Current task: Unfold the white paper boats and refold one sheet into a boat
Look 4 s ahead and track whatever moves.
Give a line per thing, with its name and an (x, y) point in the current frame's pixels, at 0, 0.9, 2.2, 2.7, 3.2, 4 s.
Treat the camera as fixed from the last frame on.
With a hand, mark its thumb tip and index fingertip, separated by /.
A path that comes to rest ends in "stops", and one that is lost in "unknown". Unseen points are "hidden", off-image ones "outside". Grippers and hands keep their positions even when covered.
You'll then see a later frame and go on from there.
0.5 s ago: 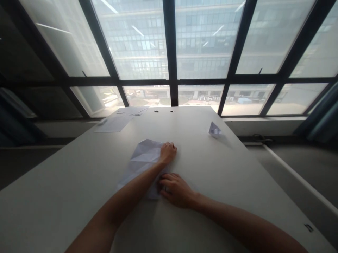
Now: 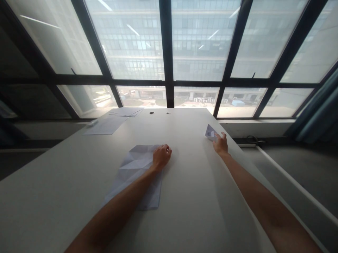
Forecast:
white origami boat paper: (212, 134) (184, 156) (186, 164) (185, 163) (184, 163) (190, 152)
left hand: (170, 148)/(170, 150) (183, 151)/(185, 153) (178, 150)/(178, 150) (181, 154)/(182, 148) (180, 150)/(183, 151) unknown
right hand: (215, 140)/(215, 134) (192, 156)/(192, 150) (199, 152)/(196, 155) (198, 153)/(200, 150) (197, 152)/(197, 155) (212, 146)/(211, 148)

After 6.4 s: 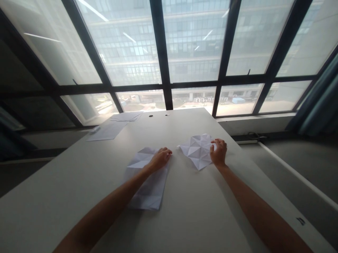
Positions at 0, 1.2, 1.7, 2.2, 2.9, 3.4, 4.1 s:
creased white paper sheet: (147, 176) (137, 183) (130, 191) (127, 193) (114, 202) stops
white origami boat paper: (201, 151) (204, 150) (203, 149) (205, 150) (194, 155) (190, 160) (190, 159)
left hand: (169, 153)/(172, 154) (174, 148)/(178, 146) (167, 147)/(170, 145) (193, 155)/(198, 152) (183, 158)/(186, 157) (183, 158)/(184, 155) unknown
right hand: (213, 145)/(211, 143) (204, 150)/(200, 147) (148, 227)/(145, 213) (149, 230)/(146, 215) (195, 155)/(194, 149) (194, 163)/(191, 153) (195, 161)/(191, 153)

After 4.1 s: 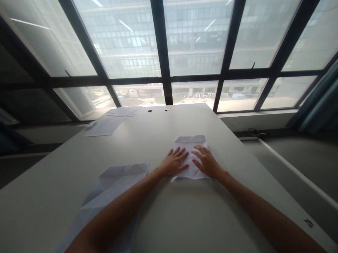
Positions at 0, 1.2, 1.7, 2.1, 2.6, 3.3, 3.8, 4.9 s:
right hand: (196, 159)/(192, 151) (205, 146)/(204, 141) (196, 157)/(193, 149) (195, 160)/(193, 151) (197, 160)/(194, 151) (198, 157)/(198, 154) (202, 148)/(205, 149) (203, 149)/(204, 142)

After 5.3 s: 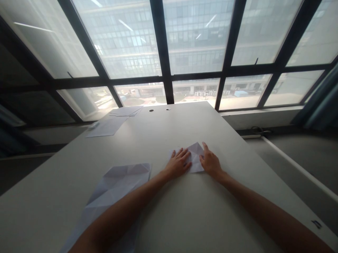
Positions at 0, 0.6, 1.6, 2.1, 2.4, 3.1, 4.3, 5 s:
left hand: (191, 163)/(192, 153) (190, 163)/(193, 152) (191, 163)/(191, 151) (191, 164)/(190, 151) (191, 164)/(191, 151) (192, 163)/(191, 151) (191, 161)/(190, 152) (186, 156)/(187, 156)
right hand: (202, 155)/(202, 142) (191, 163)/(188, 151) (193, 161)/(193, 150) (197, 157)/(201, 148) (201, 152)/(202, 142) (193, 160)/(195, 149) (196, 158)/(197, 149) (202, 153)/(201, 151)

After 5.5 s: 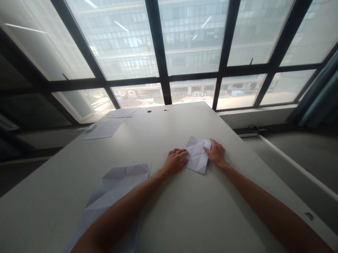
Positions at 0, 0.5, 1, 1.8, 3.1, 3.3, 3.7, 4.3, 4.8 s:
white origami boat paper: (197, 155) (197, 154) (196, 156) (187, 158) (190, 161) stops
left hand: (187, 160)/(190, 153) (184, 158)/(189, 154) (184, 157)/(188, 153) (177, 150)/(178, 141) unknown
right hand: (206, 147)/(210, 138) (209, 144)/(212, 136) (205, 150)/(208, 145) (196, 155)/(189, 147) (190, 163)/(188, 151) stops

